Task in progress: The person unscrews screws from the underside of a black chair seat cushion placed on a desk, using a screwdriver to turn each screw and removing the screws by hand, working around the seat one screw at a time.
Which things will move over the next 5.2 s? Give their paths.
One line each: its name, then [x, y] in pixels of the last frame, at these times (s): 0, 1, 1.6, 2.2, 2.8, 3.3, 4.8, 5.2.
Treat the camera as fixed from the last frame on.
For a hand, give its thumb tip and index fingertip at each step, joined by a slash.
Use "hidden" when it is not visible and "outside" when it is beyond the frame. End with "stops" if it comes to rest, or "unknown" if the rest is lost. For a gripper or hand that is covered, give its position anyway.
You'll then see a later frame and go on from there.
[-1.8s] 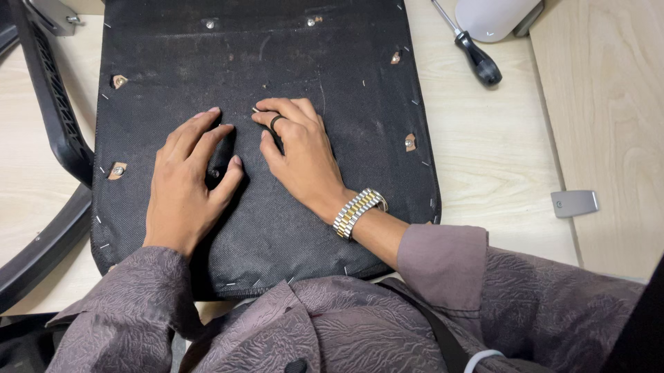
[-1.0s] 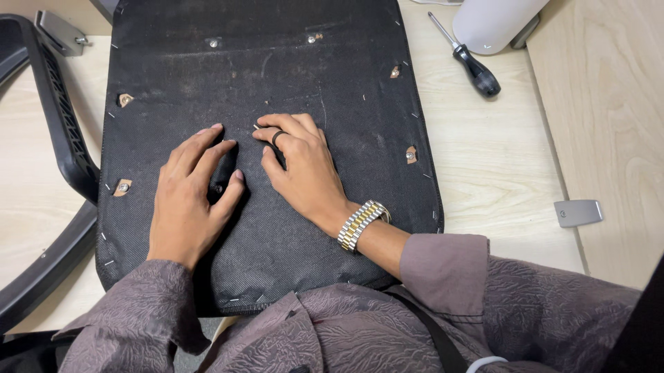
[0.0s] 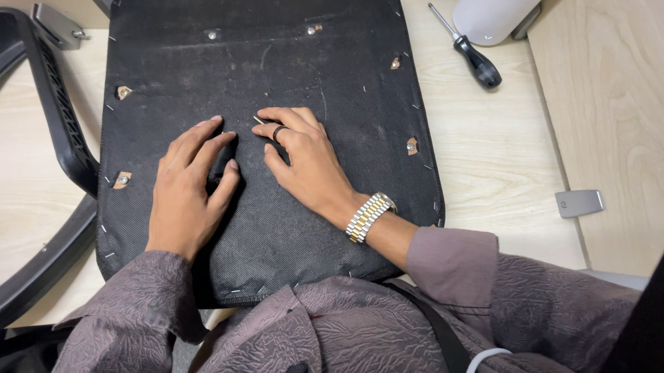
black-handled screwdriver: [469, 51] [468, 45] [445, 54] [312, 109] [303, 104] [296, 104] [370, 109] [336, 125]
bunch of long metal screws: [259, 120] hidden hidden [250, 110] [143, 81] hidden [92, 130] [92, 130]
left hand: [234, 166]/[230, 135] [311, 121]/[312, 109] [268, 107]/[243, 122] [263, 115]/[241, 114] [165, 82]/[141, 87] [90, 79]/[80, 73] [236, 173]/[207, 140] [222, 187]/[205, 167]
right hand: [266, 148]/[256, 129] [472, 74]/[481, 60] [446, 67]/[454, 49] [320, 140]/[323, 107] [315, 139]/[319, 111] [310, 138]/[317, 112] [413, 92]/[398, 104] [366, 105]/[356, 119]

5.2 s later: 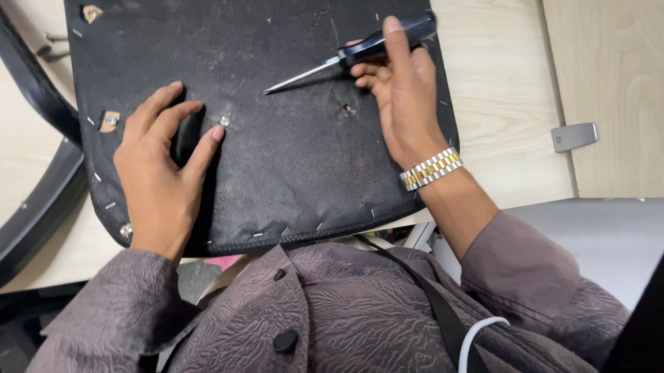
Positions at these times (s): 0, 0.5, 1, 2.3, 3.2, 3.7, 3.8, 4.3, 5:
black-handled screwdriver: [359, 53] [295, 63] [252, 54] [133, 100] [110, 93] [103, 107] [99, 96] [92, 77] [122, 22]
silver screw: [225, 121] [224, 131] [226, 138] hidden hidden hidden hidden hidden hidden
left hand: [219, 132]/[196, 107] [218, 141]/[213, 124] [225, 140]/[218, 123] [219, 152]/[203, 136] [208, 134]/[186, 94] [213, 139]/[192, 96] [208, 139]/[189, 103] [215, 156]/[199, 125] [215, 147]/[211, 153]
right hand: [391, 30]/[375, 50] [322, 38]/[311, 49] [232, 75]/[251, 26] [104, 159]/[122, 124] [58, 126]/[94, 108] [3, 162]/[71, 105] [37, 168]/[63, 83] unknown

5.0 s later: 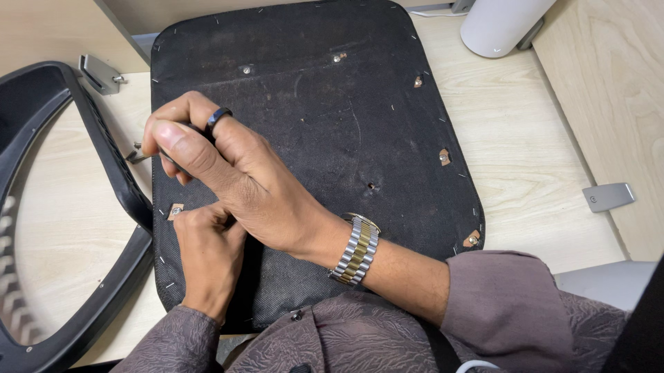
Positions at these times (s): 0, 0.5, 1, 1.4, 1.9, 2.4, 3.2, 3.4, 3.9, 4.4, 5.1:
black-handled screwdriver: [193, 145] [169, 173] [191, 151] [183, 145] [168, 176] [205, 159] [181, 172] [205, 141] [200, 140] [204, 147] [204, 164]
left hand: [248, 210]/[246, 215] [249, 215]/[243, 216] [243, 209]/[238, 217] [254, 213]/[246, 211] [248, 213]/[240, 218] [258, 206]/[250, 191] [255, 212]/[249, 207] [254, 209]/[248, 207] [259, 209]/[252, 194] [260, 208]/[249, 204] [257, 210]/[252, 199]
right hand: [183, 143]/[164, 164] [140, 158]/[145, 196] [148, 158]/[144, 174] [143, 149]/[151, 150] [153, 138]/[135, 177] [175, 130]/[180, 131] [178, 133]/[155, 171] [181, 149]/[160, 145] [182, 151]/[166, 131] [184, 174]/[175, 155] [210, 129]/[177, 152]

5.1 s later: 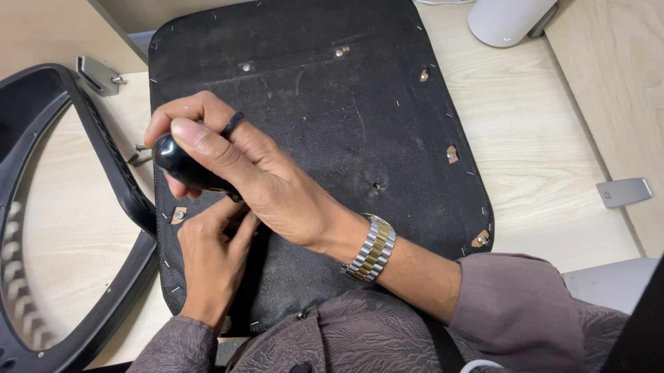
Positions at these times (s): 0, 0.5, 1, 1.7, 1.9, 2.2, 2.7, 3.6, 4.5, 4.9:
black-handled screwdriver: [192, 169] [200, 138] [209, 162] [203, 171] [205, 165] [195, 185] [190, 188] [221, 159] [200, 186] [203, 185]
left hand: [254, 212]/[249, 201] [253, 208]/[253, 196] [258, 213]/[257, 200] [256, 212]/[257, 200] [257, 215]/[258, 202] [255, 212]/[255, 205] [255, 217]/[259, 208] [259, 215]/[257, 208] [254, 215]/[261, 213] [257, 215]/[261, 206]
right hand: [197, 132]/[164, 157] [181, 154]/[161, 144] [211, 123]/[179, 152] [200, 132]/[180, 142] [206, 120]/[168, 158] [209, 136]/[171, 172] [182, 148]/[158, 157] [192, 172]/[201, 150] [192, 166]/[170, 167] [194, 157]/[174, 160]

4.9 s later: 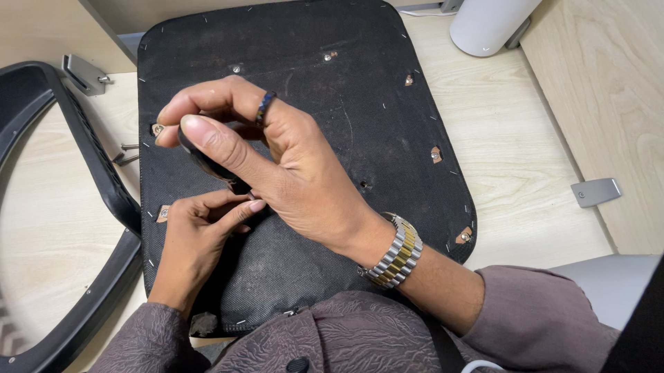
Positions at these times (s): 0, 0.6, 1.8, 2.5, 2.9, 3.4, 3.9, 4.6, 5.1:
black-handled screwdriver: [212, 164] [205, 158] [229, 136] [228, 141] [223, 145] [219, 140] [211, 133] [218, 146] [212, 145]
right hand: [205, 134]/[183, 138] [205, 142]/[191, 129] [201, 162]/[204, 122] [197, 169]/[198, 132] [188, 175]/[193, 129] [186, 166]/[190, 124] [194, 159]/[186, 109] [187, 178]/[192, 132] [191, 173]/[181, 132]

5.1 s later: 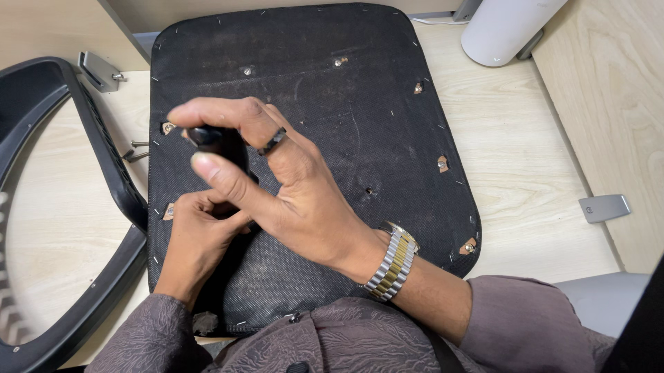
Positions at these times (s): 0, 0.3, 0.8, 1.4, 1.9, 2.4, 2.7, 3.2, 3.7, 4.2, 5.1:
black-handled screwdriver: [223, 148] [224, 145] [229, 144] [227, 142] [244, 142] [237, 152] [245, 131] [239, 135] [228, 136] [236, 142] [231, 141]
right hand: [202, 175]/[194, 135] [201, 169]/[193, 130] [208, 167]/[198, 120] [208, 171]/[198, 123] [216, 169]/[214, 118] [208, 175]/[211, 121] [222, 156]/[223, 110] [218, 156]/[215, 108] [210, 164]/[206, 108] [209, 165]/[214, 117] [199, 169]/[206, 126]

